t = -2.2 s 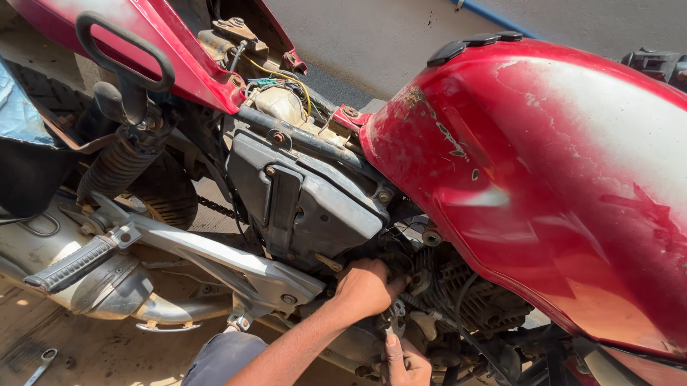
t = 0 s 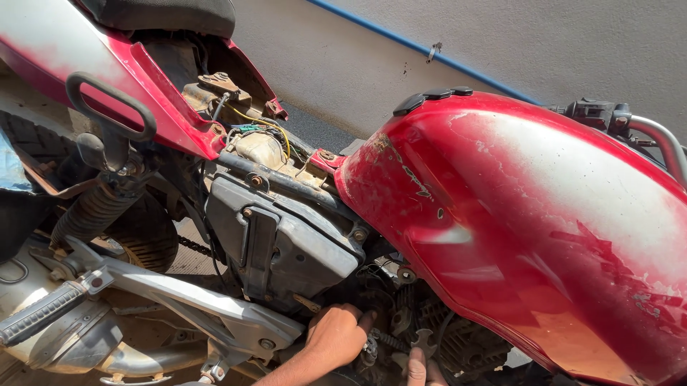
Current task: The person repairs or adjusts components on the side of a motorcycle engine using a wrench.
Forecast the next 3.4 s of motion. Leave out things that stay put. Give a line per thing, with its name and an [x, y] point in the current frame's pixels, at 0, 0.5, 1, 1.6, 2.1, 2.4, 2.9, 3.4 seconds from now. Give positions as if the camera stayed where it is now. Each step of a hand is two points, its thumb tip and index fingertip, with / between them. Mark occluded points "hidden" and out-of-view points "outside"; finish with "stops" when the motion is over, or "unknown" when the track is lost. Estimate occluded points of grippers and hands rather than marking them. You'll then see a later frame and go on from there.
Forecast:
flat silver open-ended wrench: [420, 348] [402, 358] [395, 363] [393, 359] [390, 357] [389, 354] [394, 352] [403, 350]
clutch cable with metal end bracket: [371, 341] [367, 329] [370, 318] [366, 311] [376, 310] [377, 309] [382, 312] [375, 305]
left hand: [372, 315]/[364, 319] [366, 310]/[355, 321] [368, 319]/[347, 325] [363, 297]/[351, 315] [375, 301]/[364, 320] [375, 300]/[367, 315] [389, 321]/[381, 304] [372, 289]/[377, 306]
right hand: [414, 345]/[407, 355] [395, 359]/[396, 362] [391, 364]/[393, 367] [389, 361]/[389, 367] [393, 361]/[406, 355] [392, 359]/[412, 353] [396, 356]/[414, 352] [404, 358]/[416, 354]

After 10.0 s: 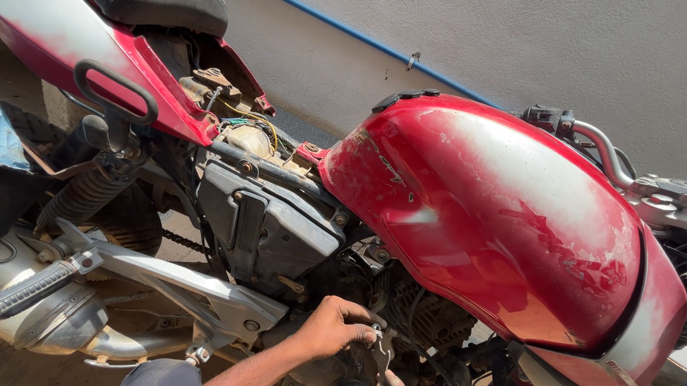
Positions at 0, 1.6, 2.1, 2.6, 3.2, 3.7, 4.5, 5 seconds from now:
flat silver open-ended wrench: hidden hidden hidden [234, 337] [389, 360] outside outside outside
clutch cable with metal end bracket: [377, 329] hidden hidden [210, 300] [371, 307] [389, 336] [394, 358] [402, 365]

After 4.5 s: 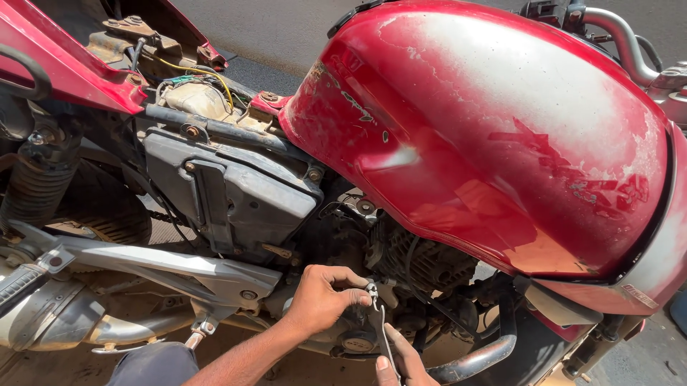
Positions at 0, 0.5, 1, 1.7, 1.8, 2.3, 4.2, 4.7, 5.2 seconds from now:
flat silver open-ended wrench: [383, 341] [387, 334] [379, 330] [385, 338] [386, 339] [383, 317] hidden hidden [377, 321]
clutch cable with metal end bracket: [372, 289] [380, 294] [378, 290] [386, 304] [385, 304] [379, 292] [345, 268] [339, 274] [355, 281]
left hand: [369, 297]/[369, 285] [375, 298]/[376, 290] [373, 297]/[374, 284] [380, 310]/[383, 297] [381, 312]/[382, 298] [367, 299]/[372, 277] [336, 289]/[336, 276] [332, 285]/[332, 259] [346, 282]/[349, 262]
right hand: [384, 355]/[395, 327] [384, 343]/[399, 324] [372, 338]/[381, 322] unknown

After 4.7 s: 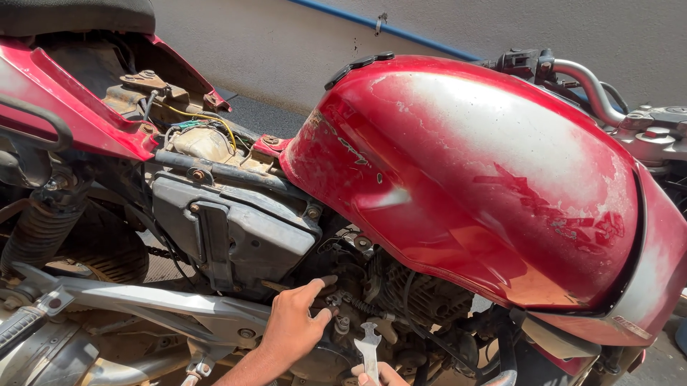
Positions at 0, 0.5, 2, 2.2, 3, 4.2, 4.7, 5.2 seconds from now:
flat silver open-ended wrench: hidden [374, 349] hidden [381, 346] [398, 341] [403, 334] [394, 335] [396, 335]
clutch cable with metal end bracket: [334, 301] [349, 308] [352, 313] [352, 310] [360, 303] [348, 308] [356, 312] [345, 301]
left hand: [327, 312]/[327, 286] [341, 308]/[343, 288] [338, 318]/[333, 317] [342, 317]/[334, 320] [359, 303]/[347, 306] [343, 294]/[336, 303] [355, 310]/[342, 320] [346, 313]/[339, 297]

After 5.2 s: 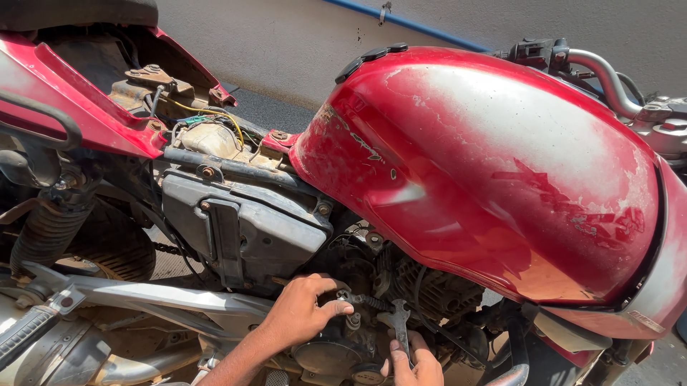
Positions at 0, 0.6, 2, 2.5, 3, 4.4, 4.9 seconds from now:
flat silver open-ended wrench: [400, 329] [399, 328] [407, 348] [406, 354] [407, 343] [407, 335] [400, 332]
clutch cable with metal end bracket: [348, 297] [360, 316] [369, 316] [357, 311] stops
left hand: [349, 310]/[342, 293] [352, 321]/[355, 316] [361, 328]/[362, 310] [359, 322]/[343, 307] [354, 321]/[341, 321] stops
right hand: [396, 341]/[395, 336] [395, 340]/[394, 333] [412, 335]/[400, 328] [407, 355]/[394, 346] [408, 350]/[422, 332] [404, 349]/[413, 331] [398, 344]/[409, 322]

